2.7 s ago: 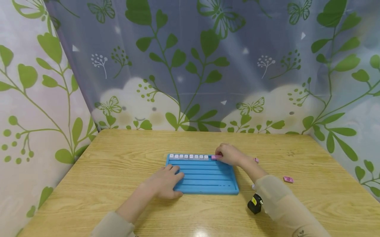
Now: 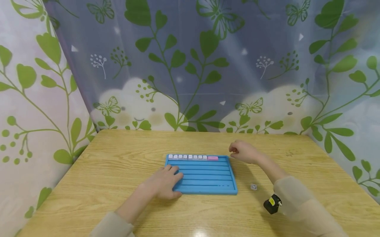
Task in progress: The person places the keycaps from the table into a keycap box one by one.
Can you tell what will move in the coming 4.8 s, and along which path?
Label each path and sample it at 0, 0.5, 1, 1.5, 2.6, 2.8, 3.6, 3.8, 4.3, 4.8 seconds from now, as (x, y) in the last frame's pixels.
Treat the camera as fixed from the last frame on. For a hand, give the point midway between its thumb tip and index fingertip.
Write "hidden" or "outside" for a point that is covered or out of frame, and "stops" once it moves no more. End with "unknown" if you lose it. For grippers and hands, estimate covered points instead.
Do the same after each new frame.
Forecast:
medium pink keycap: (286, 179) (286, 179) (286, 179) (286, 178) (273, 167) (267, 165) (249, 159) (246, 158) (240, 159) (232, 156)
right hand: (229, 152) (256, 155) (276, 171) (279, 176) (266, 167) (260, 164) (244, 157) (241, 157) (234, 158) (225, 152)

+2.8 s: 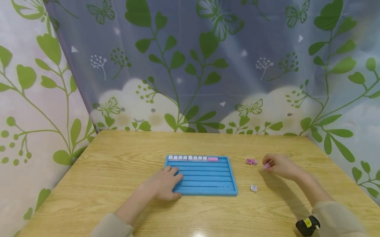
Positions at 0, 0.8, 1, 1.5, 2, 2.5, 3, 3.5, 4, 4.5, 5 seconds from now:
medium pink keycap: (267, 166) (249, 160) (246, 159) (240, 160) (231, 157) (228, 156) (226, 154) (225, 156) (227, 158) (225, 157) (222, 159)
right hand: (260, 165) (243, 158) (241, 158) (234, 159) (225, 153) (224, 154) (223, 153) (221, 156) (223, 157) (221, 156) (219, 158)

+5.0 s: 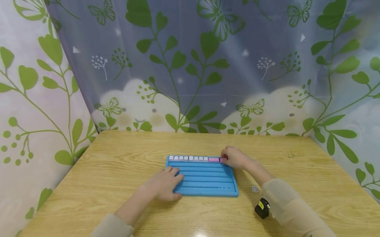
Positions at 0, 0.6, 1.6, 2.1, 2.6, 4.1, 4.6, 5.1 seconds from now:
small pink keycap: hidden hidden hidden hidden (250, 161) (248, 157) (243, 154) (230, 149)
right hand: (220, 158) (221, 158) (220, 158) (239, 159) (250, 181) (244, 155) (238, 153) (225, 149)

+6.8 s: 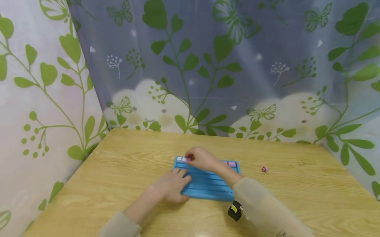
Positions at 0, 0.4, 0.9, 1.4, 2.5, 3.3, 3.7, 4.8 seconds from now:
small pink keycap: (188, 159) (182, 161) (179, 163) stops
right hand: (186, 159) (180, 161) (177, 162) (177, 162) (177, 161) (180, 155) (202, 150) (258, 166)

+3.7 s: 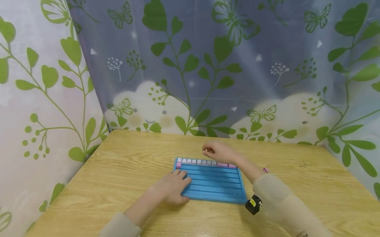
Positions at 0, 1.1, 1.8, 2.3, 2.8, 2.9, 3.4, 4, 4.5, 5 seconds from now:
small pink keycap: (265, 170) (263, 167) (256, 159) (247, 160) (239, 158) (237, 157) (229, 158) (212, 158) (195, 160) (187, 163)
right hand: (202, 151) (259, 167) (250, 158) (243, 158) (234, 156) (232, 156) (224, 158) (209, 157) (192, 159) (186, 163)

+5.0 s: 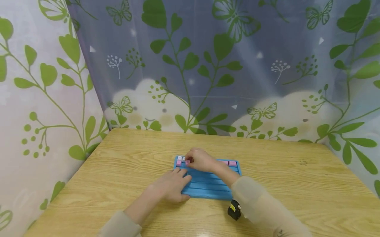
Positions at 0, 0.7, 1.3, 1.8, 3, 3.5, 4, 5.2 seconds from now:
small white keycap: (265, 195) (265, 195) (265, 195) (265, 195) (265, 195) (265, 195) (265, 195) (254, 172)
right hand: (186, 161) (184, 161) (184, 161) (183, 161) (186, 154) (219, 152) (250, 174) (247, 170)

